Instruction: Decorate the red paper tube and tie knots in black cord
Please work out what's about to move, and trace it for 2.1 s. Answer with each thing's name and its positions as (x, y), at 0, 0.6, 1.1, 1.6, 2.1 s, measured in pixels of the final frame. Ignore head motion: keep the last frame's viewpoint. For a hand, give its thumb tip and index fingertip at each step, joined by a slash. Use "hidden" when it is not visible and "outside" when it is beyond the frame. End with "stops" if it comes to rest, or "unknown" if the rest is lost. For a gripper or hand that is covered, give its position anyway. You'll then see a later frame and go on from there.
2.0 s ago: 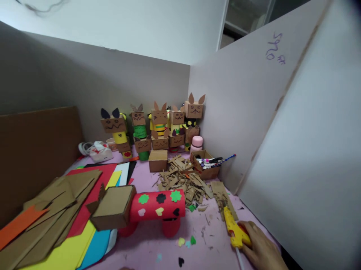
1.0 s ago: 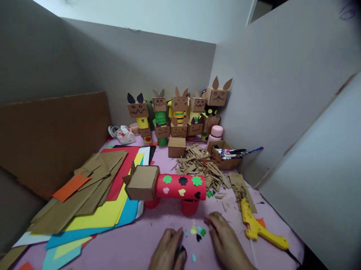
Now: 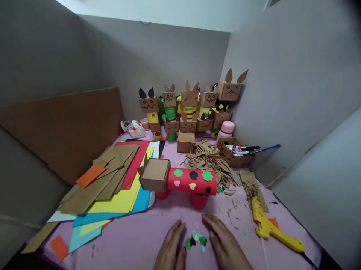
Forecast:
bunch of small colored paper cutouts: (196, 240) (195, 242) (199, 238) (206, 229) (225, 227)
left hand: (180, 250)/(189, 228) (182, 251)/(190, 232) (190, 244)/(195, 238) unknown
right hand: (208, 238)/(198, 223) (204, 249)/(194, 233) (203, 249)/(194, 236) (206, 221)/(196, 226) (222, 218)/(219, 219)

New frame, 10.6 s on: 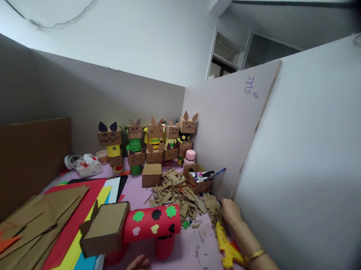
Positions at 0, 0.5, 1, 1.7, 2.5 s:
right hand: (218, 204)/(218, 205) (189, 213)/(181, 216) (174, 211)/(174, 223) (173, 215)/(167, 210) (184, 213)/(173, 215)

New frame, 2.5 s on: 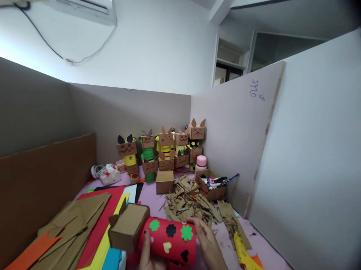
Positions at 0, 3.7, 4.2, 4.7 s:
left hand: (155, 232)/(154, 221) (132, 232)/(141, 220) (131, 265)/(129, 243) outside/(145, 248)

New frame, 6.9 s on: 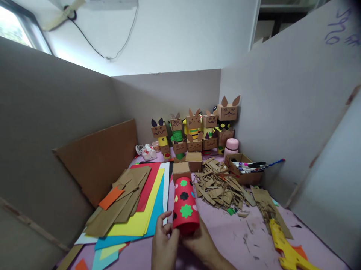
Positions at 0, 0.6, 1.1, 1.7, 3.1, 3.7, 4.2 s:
red paper tube animal with cardboard head: (184, 198) (184, 194) (179, 193) (177, 194) (179, 197) (183, 196) (192, 195)
left hand: (181, 224)/(172, 213) (177, 219)/(168, 208) (176, 213)/(167, 206) (176, 228)/(167, 220) (182, 227)/(187, 226) (190, 230)/(198, 226) (193, 233)/(199, 227)
right hand: (173, 238)/(178, 216) (179, 234)/(177, 208) (190, 219)/(186, 216) (191, 214)/(185, 215) (195, 210)/(192, 212) (196, 229)/(203, 202) (195, 225)/(189, 213)

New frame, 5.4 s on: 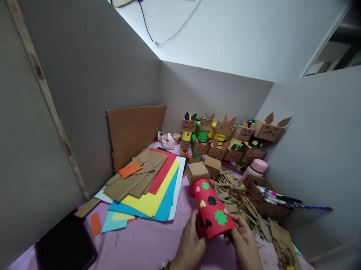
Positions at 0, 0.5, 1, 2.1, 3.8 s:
red paper tube animal with cardboard head: (208, 201) (210, 200) (209, 204) (208, 202) (195, 199)
left hand: (214, 231)/(208, 212) (205, 217)/(207, 211) (204, 217)/(207, 215) (220, 240)/(211, 209) (183, 215)/(182, 200)
right hand: (225, 219)/(225, 217) (226, 220)/(226, 217) (222, 224)/(223, 223) (220, 224)/(219, 216) (220, 212)/(217, 202)

